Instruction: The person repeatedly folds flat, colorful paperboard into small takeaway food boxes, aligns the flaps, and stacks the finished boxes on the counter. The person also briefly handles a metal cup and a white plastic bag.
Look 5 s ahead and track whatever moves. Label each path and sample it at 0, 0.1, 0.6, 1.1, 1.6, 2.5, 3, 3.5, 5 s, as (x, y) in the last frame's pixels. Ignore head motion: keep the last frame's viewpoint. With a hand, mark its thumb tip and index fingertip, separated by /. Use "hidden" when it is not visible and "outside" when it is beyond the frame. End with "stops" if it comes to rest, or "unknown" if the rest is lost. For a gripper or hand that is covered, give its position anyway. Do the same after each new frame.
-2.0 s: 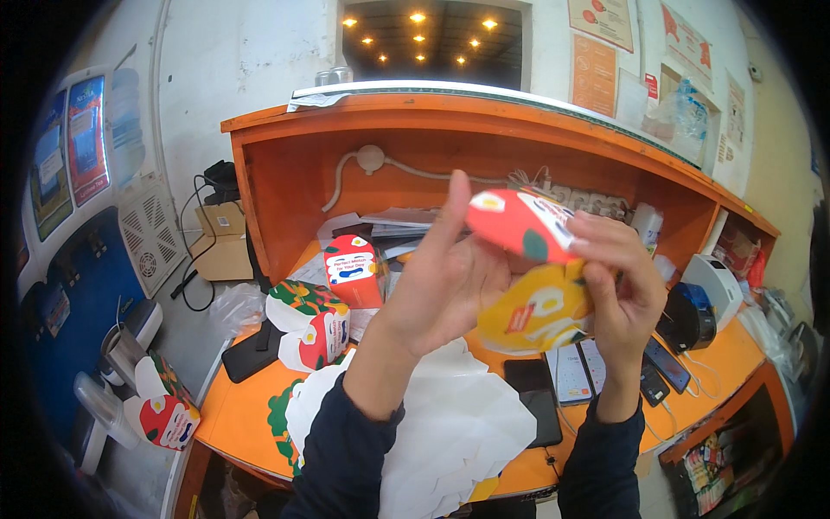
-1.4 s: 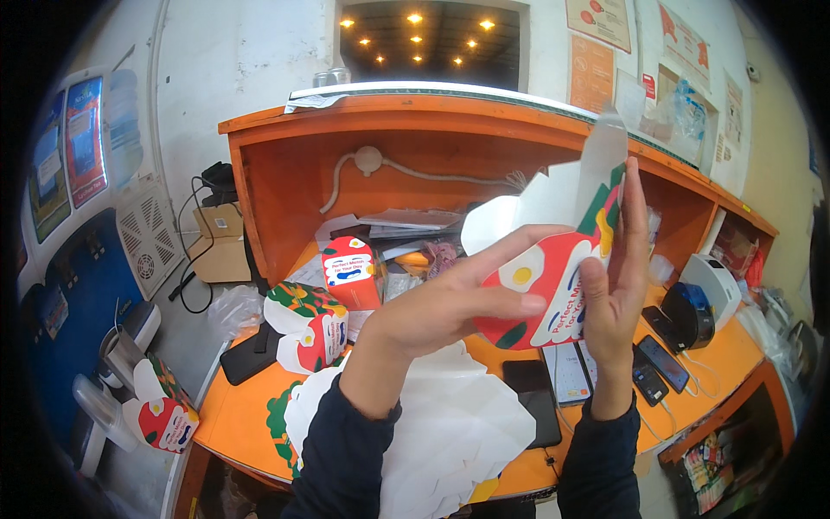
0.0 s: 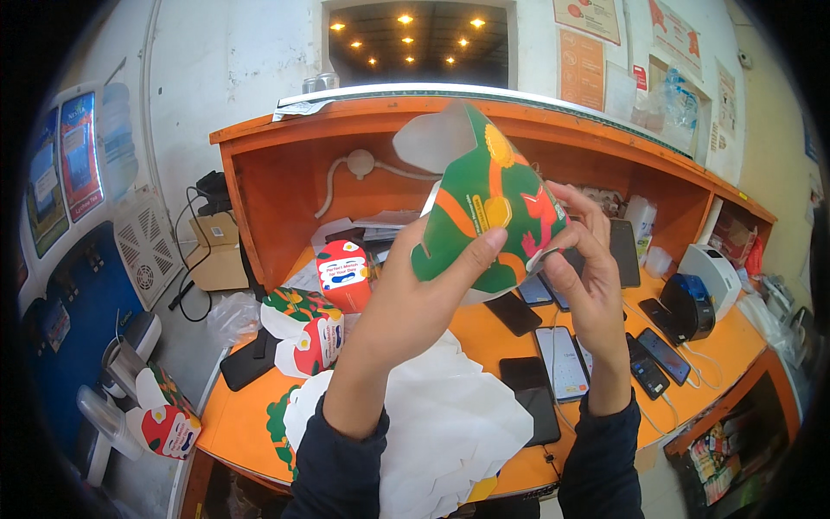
colorful paperboard takeaway box: (490, 214) (490, 215) (494, 220) (481, 252) (499, 260) (492, 225) (515, 264) (526, 284) (500, 286)
left hand: (505, 233)/(499, 223) (506, 232)/(500, 227) (519, 241)/(507, 233) (477, 235)/(494, 236) (504, 255)/(510, 237) (528, 259)/(504, 219) (529, 339)/(530, 292) (515, 303)/(510, 282) (514, 259)/(506, 241)
right hand: (539, 264)/(543, 261) (544, 261)/(546, 263) (537, 251)/(551, 261) (522, 272)/(545, 268) (556, 257)/(559, 191) (547, 255)/(555, 199) (508, 302)/(516, 269) (575, 247)/(568, 230) (538, 255)/(531, 224)

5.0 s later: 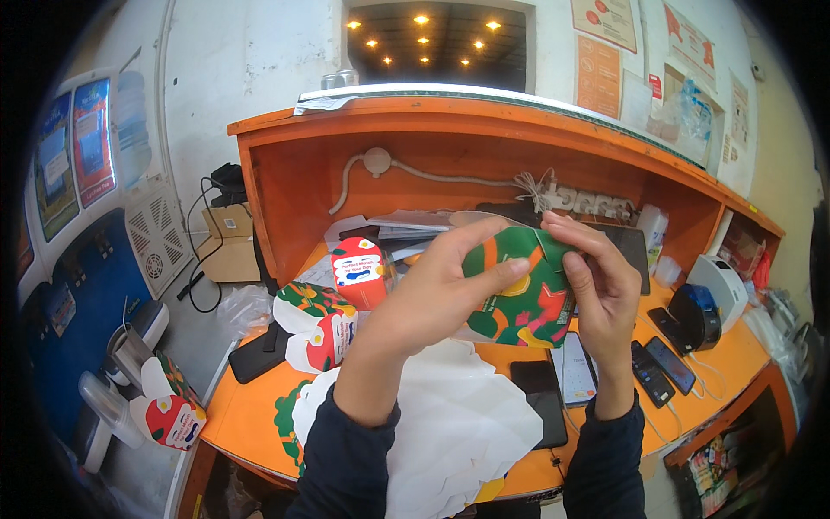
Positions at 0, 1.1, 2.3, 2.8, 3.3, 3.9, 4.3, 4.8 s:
colorful paperboard takeaway box: (521, 288) (532, 291) (609, 228) (653, 219) (677, 201) (686, 218) (489, 340) (378, 457)
colorful nested takeaway boxes: (169, 407) (169, 407) (169, 407) (169, 407) (169, 407) (326, 425) (397, 433) (392, 434)
left hand: (538, 262)/(528, 244) (540, 283)/(535, 260) (590, 338)/(505, 156) (610, 370)/(528, 144) (216, 404)/(160, 444) (354, 465)/(248, 419) (404, 488)/(329, 408) (403, 509)/(395, 455)
right hand: (559, 259)/(553, 229) (572, 262)/(547, 241) (635, 298)/(644, 245) (665, 281)/(679, 259) (695, 271)/(705, 258) (707, 279)/(723, 266) (528, 444)/(564, 338) (438, 499)/(396, 419)

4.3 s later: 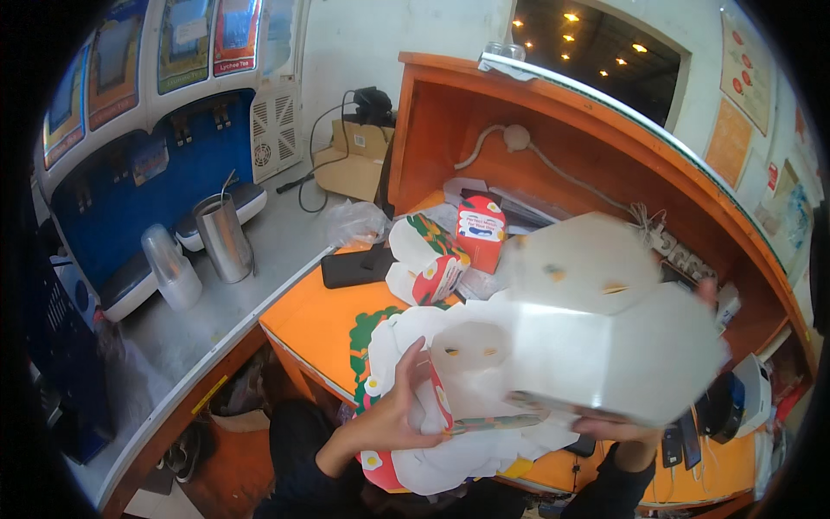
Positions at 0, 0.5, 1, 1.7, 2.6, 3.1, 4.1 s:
colorful paperboard takeaway box: (607, 324) (475, 392) (575, 311) (499, 384) (495, 357) (495, 364) (515, 360)
colorful nested takeaway boxes: (473, 383) (469, 382) (464, 382) hidden (431, 392) (429, 398) (474, 423)
left hand: (447, 437)/(419, 338) (439, 456)/(455, 404) (452, 436)/(428, 343) (446, 445)/(435, 353) (452, 436)/(430, 342) (452, 439)/(435, 341) (473, 403)/(444, 316)
right hand: (593, 427)/(662, 343) (492, 454)/(535, 356) (587, 413)/(564, 351) (556, 408)/(585, 334) (501, 438)/(530, 318) (511, 440)/(527, 329) (526, 400)/(568, 331)

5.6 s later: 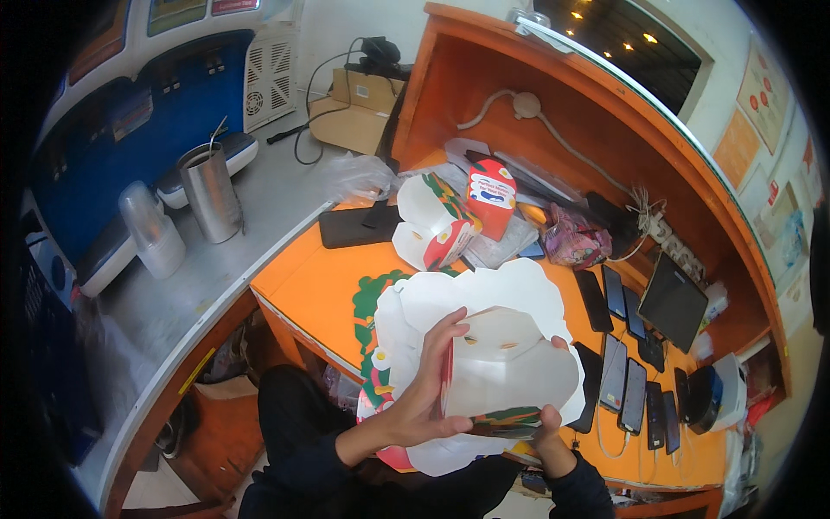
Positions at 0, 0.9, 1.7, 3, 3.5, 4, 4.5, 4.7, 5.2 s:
colorful nested takeaway boxes: (499, 428) (482, 420) (473, 400) (492, 426) (490, 436) (483, 425) (298, 250) (303, 239) (303, 239)
colorful paperboard takeaway box: (434, 223) (453, 199) (494, 332) (521, 359) (517, 367) (505, 358) (273, 216) (280, 206) (280, 206)
left hand: (479, 433)/(465, 323) (494, 443)/(460, 331) (497, 430)/(453, 318) (483, 391)/(474, 312) (465, 420)/(455, 317) (458, 439)/(427, 301) (298, 264)/(207, 223) (296, 258)/(210, 224) (503, 240)/(468, 164)
right hand: (546, 409)/(545, 338) (481, 231)/(493, 217) (481, 390)/(499, 379) (580, 337)/(549, 320) (575, 383)/(545, 326) (590, 388)/(564, 312) (595, 366)/(619, 324) (581, 358)/(615, 320) (556, 350)/(598, 314)

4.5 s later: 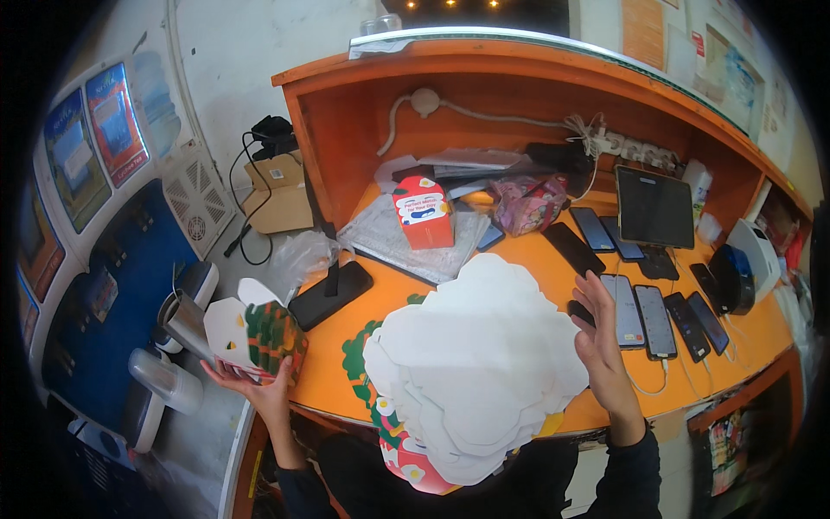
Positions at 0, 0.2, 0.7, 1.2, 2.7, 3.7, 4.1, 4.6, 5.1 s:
colorful nested takeaway boxes: (279, 348) (276, 339) (276, 339) (276, 339) (439, 386) (486, 408) (468, 405) (298, 337) (307, 342)
colorful paperboard takeaway box: (424, 213) (424, 213) (421, 216) (461, 208) (546, 300) (482, 340) (452, 340) (258, 312) (263, 314)
left hand: (287, 357)/(202, 359) (283, 353)/(203, 361) (449, 247)/(382, 198) (473, 242)/(403, 183) (464, 434)/(414, 334) (445, 391)/(408, 315) (449, 417)/(357, 324) (297, 356)/(209, 352) (474, 430)/(483, 379)
right hand: (573, 335)/(589, 276) (560, 331)/(584, 273) (539, 329)/(567, 273) (538, 329)/(579, 271) (561, 407)/(573, 273) (526, 387)/(521, 290) (527, 404)/(529, 277) (535, 428)/(519, 379) (501, 392)/(500, 376)

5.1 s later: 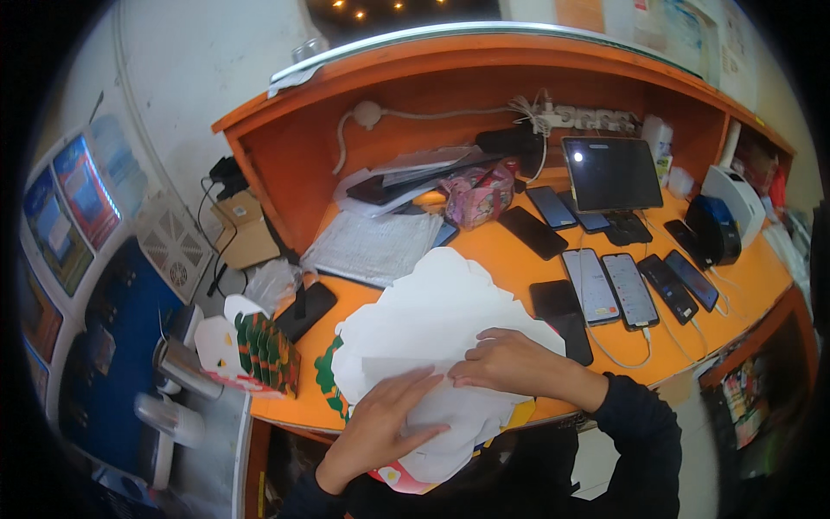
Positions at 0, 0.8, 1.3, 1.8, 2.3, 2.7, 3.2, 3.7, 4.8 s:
flat colorful paperboard box blank: (441, 344) (452, 205) (533, 173) (551, 186) (544, 173) (529, 170) (487, 164) (511, 148) (488, 149)
left hand: (439, 428)/(439, 378) (506, 287)/(485, 212) (493, 222)/(517, 164) (486, 203)/(529, 152) (517, 236)/(558, 178) (529, 202)/(558, 169) (462, 157)/(458, 118) (507, 173)/(485, 120) (495, 159)/(470, 121)
right hand: (465, 387)/(463, 372) (541, 212)/(604, 88) (493, 226)/(536, 121) (528, 201)/(570, 93) (549, 222)/(584, 107) (546, 187)/(550, 132) (545, 221)/(561, 208) (561, 200)/(573, 201) (554, 186)/(577, 183)

